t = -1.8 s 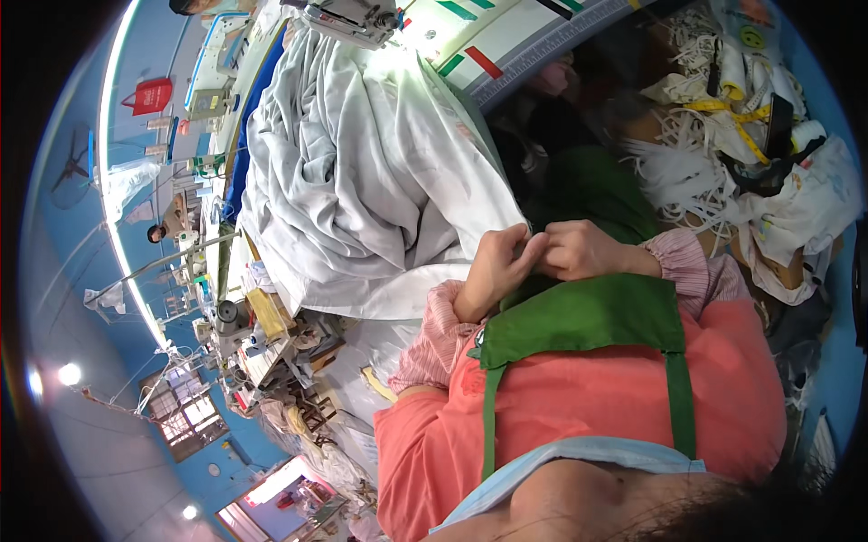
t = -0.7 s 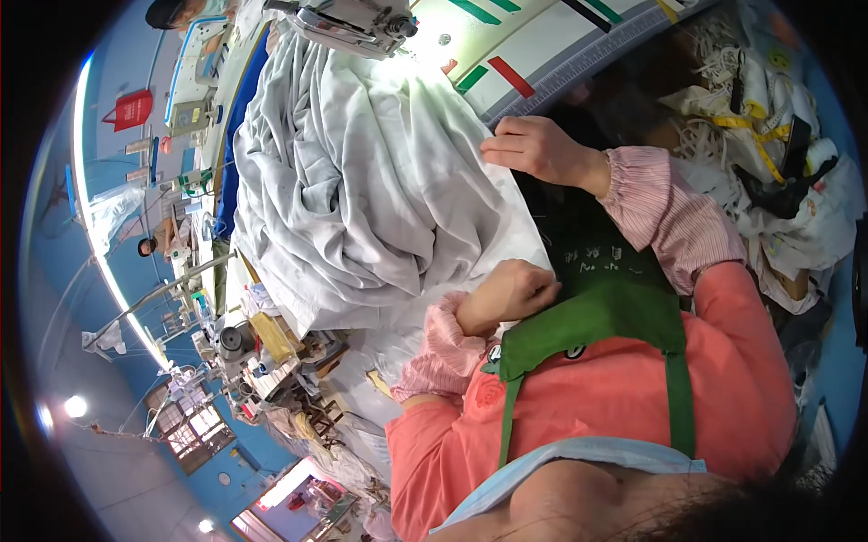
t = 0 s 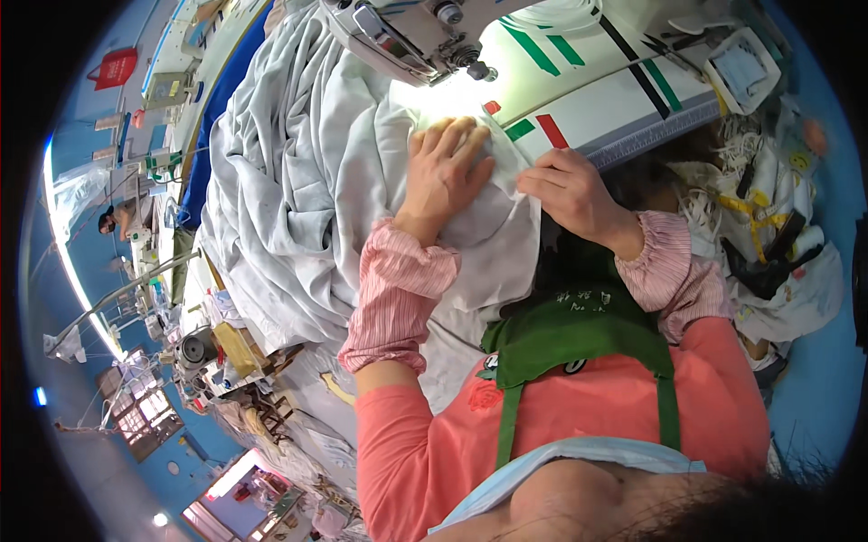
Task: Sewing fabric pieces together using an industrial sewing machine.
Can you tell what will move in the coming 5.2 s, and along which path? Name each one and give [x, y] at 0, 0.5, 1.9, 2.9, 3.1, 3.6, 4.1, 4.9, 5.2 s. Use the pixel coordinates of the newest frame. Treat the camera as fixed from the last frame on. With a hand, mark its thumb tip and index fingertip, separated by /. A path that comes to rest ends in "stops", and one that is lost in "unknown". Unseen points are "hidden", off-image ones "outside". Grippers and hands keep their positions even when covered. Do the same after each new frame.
large light grey fabric with green underside: [346, 196] [330, 180] [382, 240] [383, 261] [379, 263] [365, 252] [349, 268] [399, 263] [391, 260]
left hand: [487, 162]/[485, 129] [443, 103]/[433, 84] [543, 288]/[526, 266] [381, 283]/[366, 276] [384, 280]/[373, 275] [398, 259]/[382, 260] [368, 310]/[363, 310] [568, 334]/[571, 332] [573, 338]/[570, 334]
right hand: [541, 193]/[526, 186] [500, 130]/[486, 127] [553, 314]/[555, 307] [572, 319]/[567, 311] [577, 317]/[571, 314] [576, 315]/[575, 311] [579, 316]/[576, 311] [575, 336]/[579, 329] [582, 294]/[573, 284]

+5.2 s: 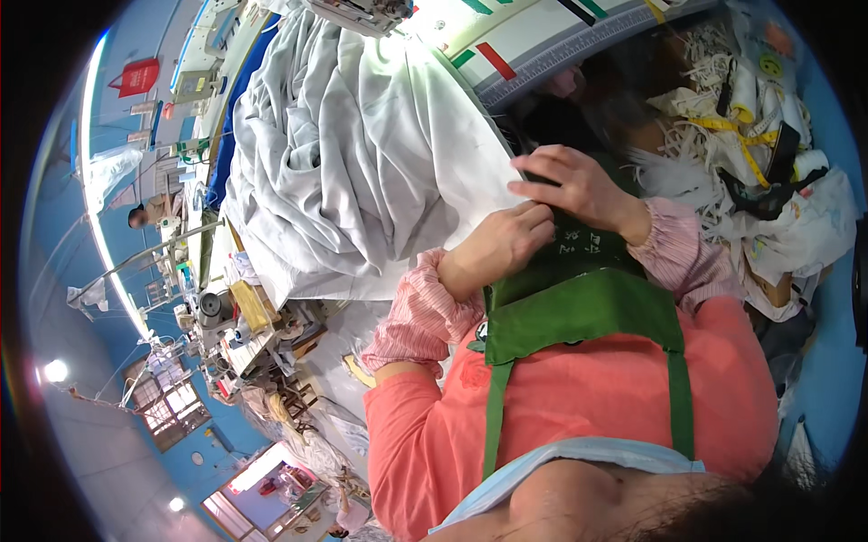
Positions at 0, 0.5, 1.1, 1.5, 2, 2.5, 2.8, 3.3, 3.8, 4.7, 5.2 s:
large light grey fabric with green underside: [359, 163] [356, 134] [350, 117] [354, 115] [349, 93] [313, 112] [324, 116] [326, 110] [324, 107] [333, 104] [329, 100]
left hand: [545, 242]/[540, 237] [367, 151]/[345, 141] [332, 106]/[316, 100] [312, 67]/[299, 59] [305, 45]/[301, 43] [466, 127]/[462, 101] [472, 128]/[463, 104] [461, 119]/[457, 109] [469, 125]/[453, 104] [468, 122]/[469, 110] [475, 130]/[474, 110]
right hand: [546, 194]/[530, 178] [533, 190]/[520, 181] [495, 127]/[482, 121] [469, 86]/[453, 84] [454, 64]/[443, 61] [500, 128]/[482, 118] [508, 114]/[491, 103] [504, 115]/[487, 105] [491, 103]/[478, 97] [494, 143]/[474, 128] [499, 117]/[481, 102]

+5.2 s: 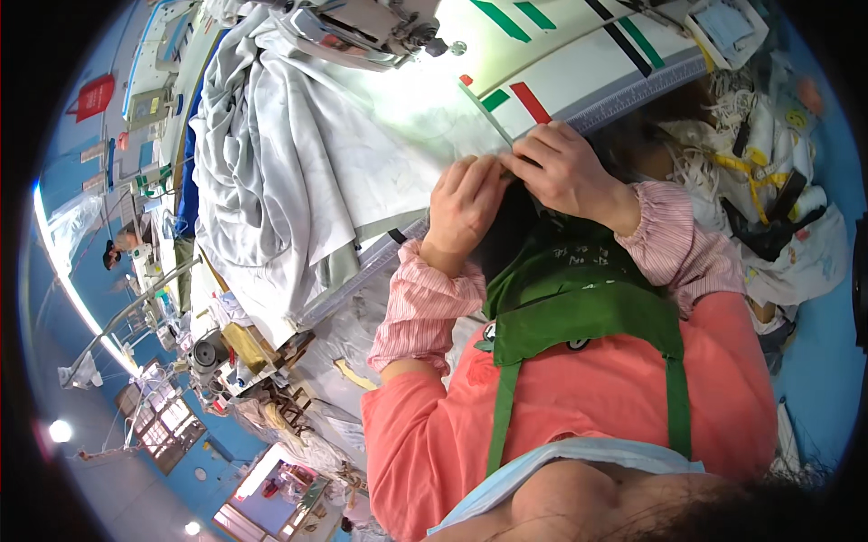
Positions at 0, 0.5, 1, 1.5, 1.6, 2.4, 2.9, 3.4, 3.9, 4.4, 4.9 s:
large light grey fabric with green underside: [319, 156] [284, 151] [266, 146] [264, 151] [257, 158] [284, 158] [285, 146] [286, 146] [286, 157] stops
narrow white fabric tie strip: hidden hidden hidden hidden hidden hidden hidden outside [432, 77] [399, 83] [380, 95]
left hand: [496, 183]/[498, 163] [466, 145]/[468, 128] [425, 100]/[431, 84] [422, 95]/[426, 81] [417, 95]/[421, 82] [452, 128]/[435, 109] [454, 116]/[436, 84] [473, 104]/[469, 79] [394, 96]/[384, 104] [369, 106]/[359, 111] [426, 102]/[429, 85]
right hand: [527, 172]/[508, 156] [496, 128]/[482, 120] [467, 83]/[446, 79] [470, 83]/[449, 75] [468, 81]/[448, 74] [513, 177]/[501, 171] [522, 158]/[506, 153] [497, 8]/[494, 4] [480, 41]/[493, 34] [464, 86]/[454, 66] [467, 82]/[463, 60]

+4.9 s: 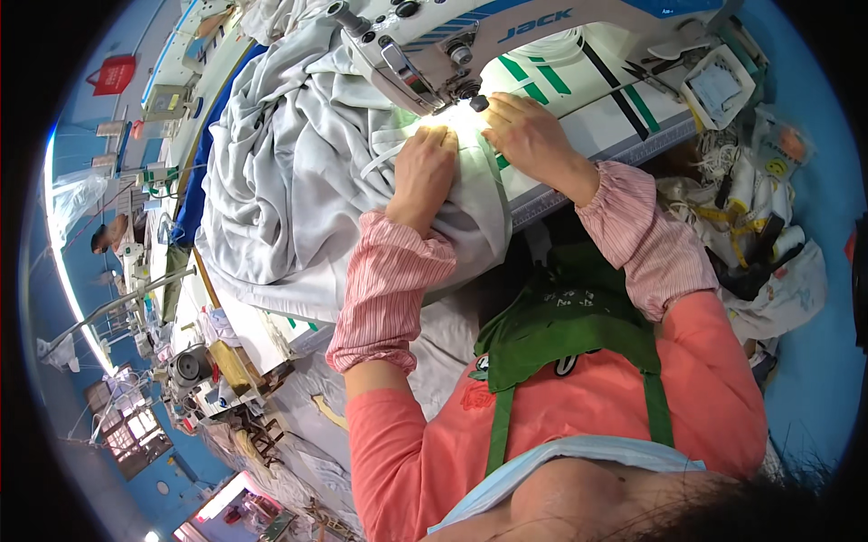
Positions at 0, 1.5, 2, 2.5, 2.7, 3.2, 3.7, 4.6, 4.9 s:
large light grey fabric with green underside: [319, 176] [316, 181] [317, 184] [305, 238] [330, 205] [339, 175] [319, 192] [323, 321] [326, 419]
narrow white fabric tie strip: [411, 137] [390, 142] [389, 141] [369, 155] [369, 155] [369, 155] hidden hidden hidden
left hand: [447, 149]/[451, 134] [445, 140]/[448, 124] [446, 143]/[449, 127] [316, 296]/[309, 282] [286, 316]/[279, 302] [256, 290]/[253, 274] [206, 372]/[198, 368] outside/[331, 539] outside
right hand: [487, 134]/[486, 114] [473, 97]/[477, 90] [477, 118]/[482, 108] [476, 252]/[465, 243] [488, 266]/[476, 260] [532, 286]/[525, 276] [489, 323]/[479, 318] [425, 381]/[420, 374] [391, 396]/[378, 400]

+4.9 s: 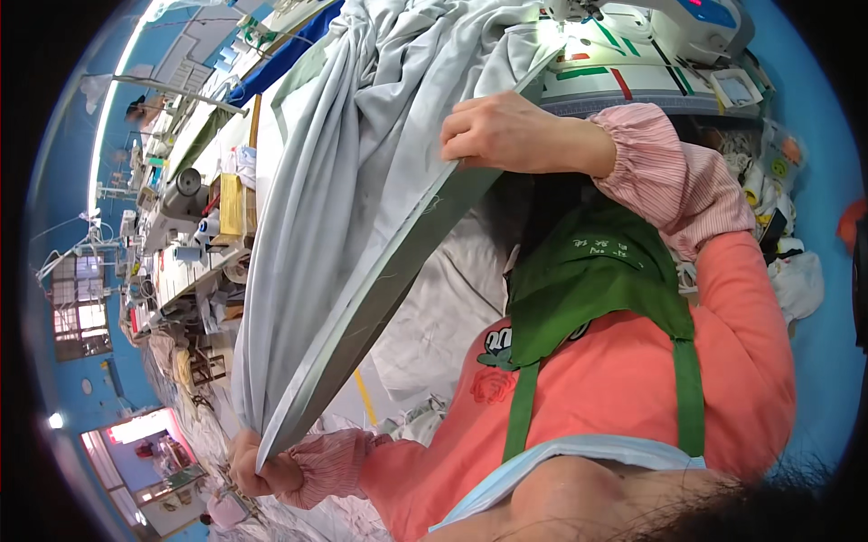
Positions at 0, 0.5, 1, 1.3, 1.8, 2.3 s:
large light grey fabric with green underside: [373, 169] [390, 183] [444, 130] [474, 110] [481, 77] [477, 62]
left hand: [254, 455]/[260, 447] [276, 478]/[286, 477] [288, 445]/[287, 436] [416, 173]/[413, 152] [483, 106]/[462, 79] [463, 70]/[446, 50]
right hand: [469, 161]/[459, 150] [496, 179]/[493, 172] [567, 213]/[557, 199] [607, 260]/[609, 254] [615, 235]/[616, 227] [604, 187]/[605, 176]

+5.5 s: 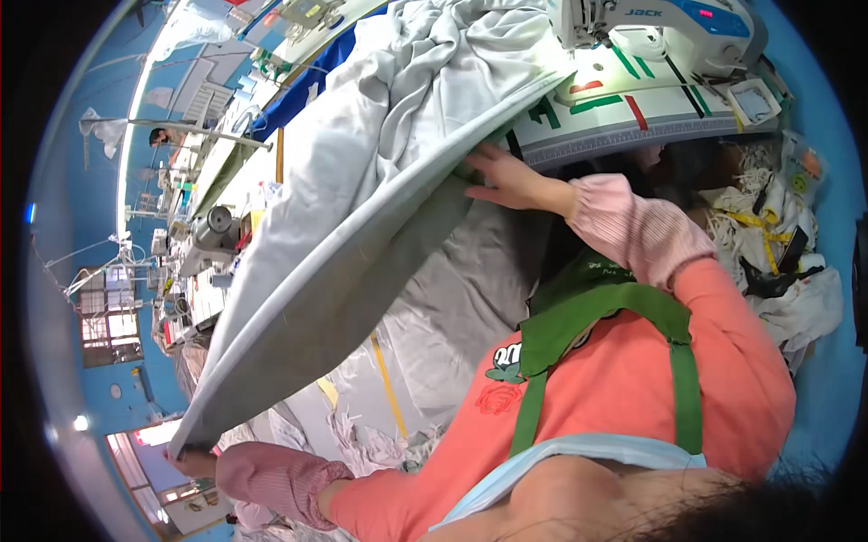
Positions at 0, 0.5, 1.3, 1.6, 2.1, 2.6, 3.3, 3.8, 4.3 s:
large light grey fabric with green underside: [380, 156] [359, 204] [471, 139] [478, 123] [477, 110] [476, 103] [475, 97] [464, 105] [442, 166]
left hand: [165, 449]/[159, 449] [185, 458]/[182, 455] [466, 180]/[466, 162] [496, 136]/[472, 112] [479, 108]/[457, 90] [468, 74]/[444, 57] [455, 43]/[434, 33] [438, 38]/[428, 40] [453, 257]/[448, 249]
right hand: [473, 189]/[462, 159] [423, 186]/[424, 179] [619, 271]/[622, 266] [626, 263]/[628, 260] [623, 217]/[626, 210] [612, 174]/[613, 164] [590, 111]/[592, 105] [581, 98]/[576, 90] [650, 221]/[644, 211]

